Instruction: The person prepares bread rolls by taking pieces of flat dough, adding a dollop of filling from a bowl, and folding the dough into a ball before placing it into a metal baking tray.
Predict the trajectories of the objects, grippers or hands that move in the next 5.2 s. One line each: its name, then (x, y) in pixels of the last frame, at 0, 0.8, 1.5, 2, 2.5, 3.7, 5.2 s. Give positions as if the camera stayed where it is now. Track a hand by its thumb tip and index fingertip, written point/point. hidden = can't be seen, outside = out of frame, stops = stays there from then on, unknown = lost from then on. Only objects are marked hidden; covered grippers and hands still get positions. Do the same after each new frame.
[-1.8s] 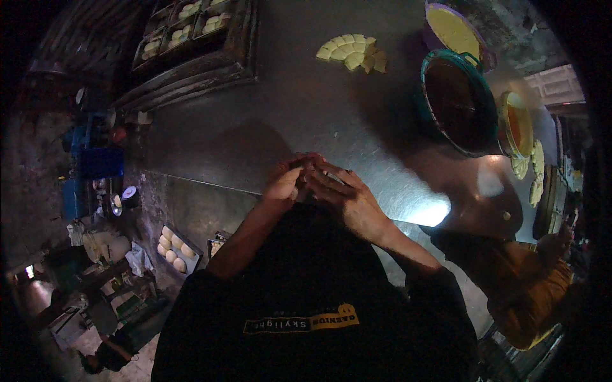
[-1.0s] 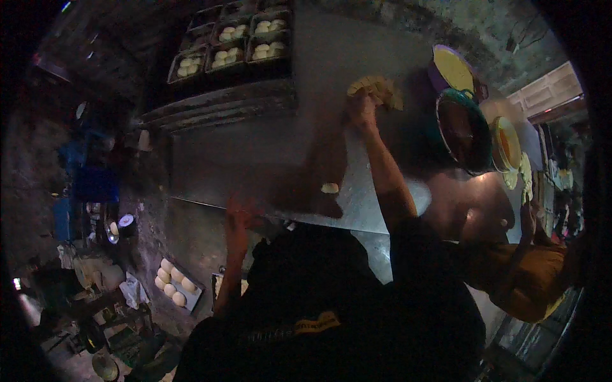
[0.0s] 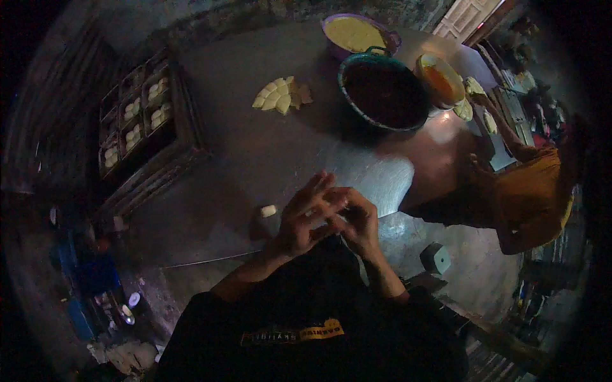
dough piece with pale yellow filling: (325, 208) (338, 46) (338, 35) (289, 207) (266, 216) (305, 224) (265, 201)
left hand: (340, 220)/(342, 200) (320, 207)/(271, 180) (258, 247)/(256, 225) (279, 212)/(273, 198) (266, 217)/(265, 208) (319, 225)/(310, 208) (197, 246)/(200, 230)
right hand: (327, 218)/(328, 200) (337, 33)/(338, 37) (335, 33)/(341, 35) (284, 183)/(287, 193) (283, 222)/(267, 209) (315, 221)/(311, 214) (284, 101)/(287, 91)

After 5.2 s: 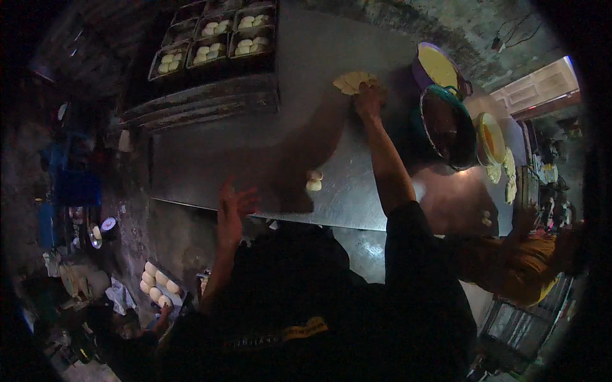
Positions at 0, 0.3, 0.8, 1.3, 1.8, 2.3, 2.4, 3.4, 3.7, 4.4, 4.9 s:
dough piece with chocolate filling: (363, 91) (352, 130) (389, 222) (431, 139) (431, 135) (356, 185) (347, 185) (356, 197) (371, 189) (333, 211) (326, 183)
left hand: (228, 191)/(233, 176) (257, 191)/(263, 178) (404, 245)/(412, 215) (416, 211)/(383, 145) (360, 203)/(321, 159) (343, 187)/(343, 172) (333, 188)/(331, 171) (355, 194)/(354, 189) (361, 184)/(365, 183) (327, 201)/(328, 194) (281, 175)/(279, 164)
right hand: (357, 92)/(363, 86) (357, 130)/(358, 125) (384, 222)/(383, 211) (437, 141)/(432, 135) (430, 135)/(431, 121) (381, 155)/(366, 165) (364, 163)/(352, 171) (369, 200)/(367, 186) (377, 195)/(374, 180) (349, 225)/(339, 214) (323, 189)/(320, 175)

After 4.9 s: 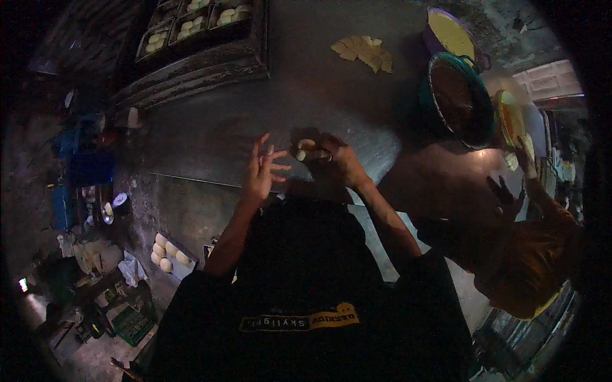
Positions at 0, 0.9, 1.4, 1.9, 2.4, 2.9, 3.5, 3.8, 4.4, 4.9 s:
dough piece with orange filling: hidden (386, 76) (375, 162) (428, 205) (512, 104) (504, 104) (351, 143) (319, 128) (329, 169) (357, 163)
left hand: (268, 146)/(269, 135) (220, 177)/(229, 163) (372, 166)/(372, 148) (446, 226)/(455, 204) (426, 172)/(395, 105) (334, 152)/(318, 124) (341, 148)/(341, 132) (314, 147)/(316, 128) (332, 174)/(338, 160) (344, 152)/(354, 157)
right hand: (316, 161)/(313, 146) (390, 78)/(389, 67) (381, 171)/(389, 154) (428, 210)/(424, 201) (507, 108)/(509, 96) (502, 109)/(505, 99) (367, 127)/(358, 129) (331, 142)/(323, 119) (346, 172)/(346, 164) (368, 174)/(363, 158)

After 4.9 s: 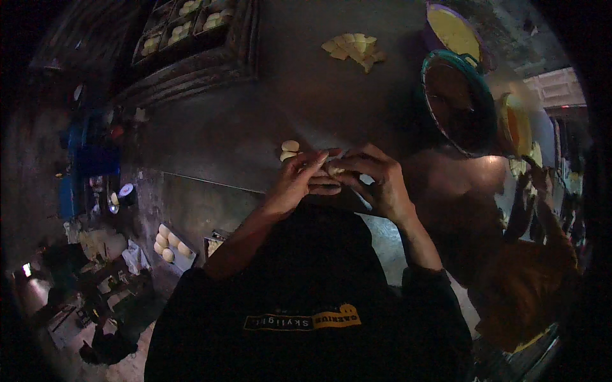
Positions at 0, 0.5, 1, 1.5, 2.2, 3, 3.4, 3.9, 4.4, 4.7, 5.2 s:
small filled dough roll: (288, 157) (288, 157) (290, 156) (292, 155) (168, 67) hidden hidden hidden hidden hidden hidden
dough piece with pale yellow filling: (290, 146) (290, 146) (290, 146) (287, 145) (155, 61) hidden hidden hidden hidden hidden hidden
dough piece with chocolate filling: (304, 157) (304, 157) (303, 157) (302, 157) (178, 67) hidden hidden hidden hidden hidden hidden
dough piece with orange filling: (334, 167) (334, 184) (308, 161) (300, 147) (163, 50) hidden hidden hidden hidden hidden hidden
flat slab of scored dough: (354, 50) (354, 50) (354, 50) (354, 50) (354, 50) (354, 50) (354, 50) (337, 51) (326, 132) (322, 127) (322, 127)
dough piece with chocolate filling: hidden hidden hidden hidden hidden hidden hidden hidden hidden (347, 133) (335, 190)
left hand: (321, 156)/(334, 161) (334, 180)/(332, 166) (301, 160)/(296, 136) (296, 163)/(300, 126) (219, 177)/(204, 157) (201, 183)/(193, 170) (226, 158)/(217, 142) (290, 164)/(283, 145) (287, 152)/(287, 143) (279, 163)/(277, 150) (326, 182)/(330, 165)
right hand: (343, 180)/(338, 163) (340, 184)/(335, 172) (312, 164)/(309, 152) (310, 154)/(302, 139) (160, 53)/(163, 51) outside (370, 49)/(376, 43) (336, 43)/(338, 36) (320, 110)/(303, 100) (345, 155)/(342, 139) (337, 201)/(340, 187)

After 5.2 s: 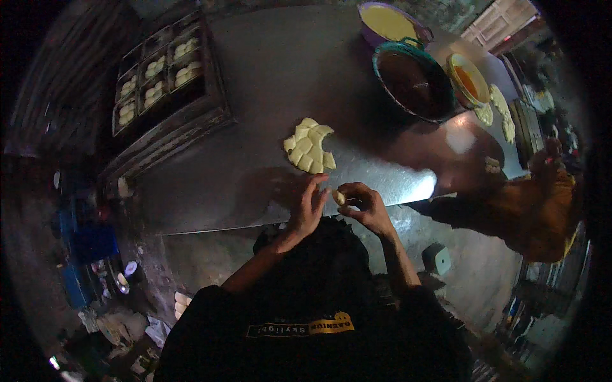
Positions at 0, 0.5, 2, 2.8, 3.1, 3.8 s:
dough piece with chocolate filling: (338, 198) (362, 213) (312, 163) (316, 193) (326, 186) (336, 207)
left hand: (328, 194)/(326, 178) (379, 231)/(389, 200) (295, 174)/(296, 164) (317, 195)/(319, 183) (322, 180)/(326, 178) (336, 206)/(333, 195)
right hand: (344, 207)/(342, 194) (369, 209)/(361, 210) (315, 162)/(312, 149) (332, 196)/(328, 188) (340, 186)/(336, 172) (342, 201)/(332, 191)

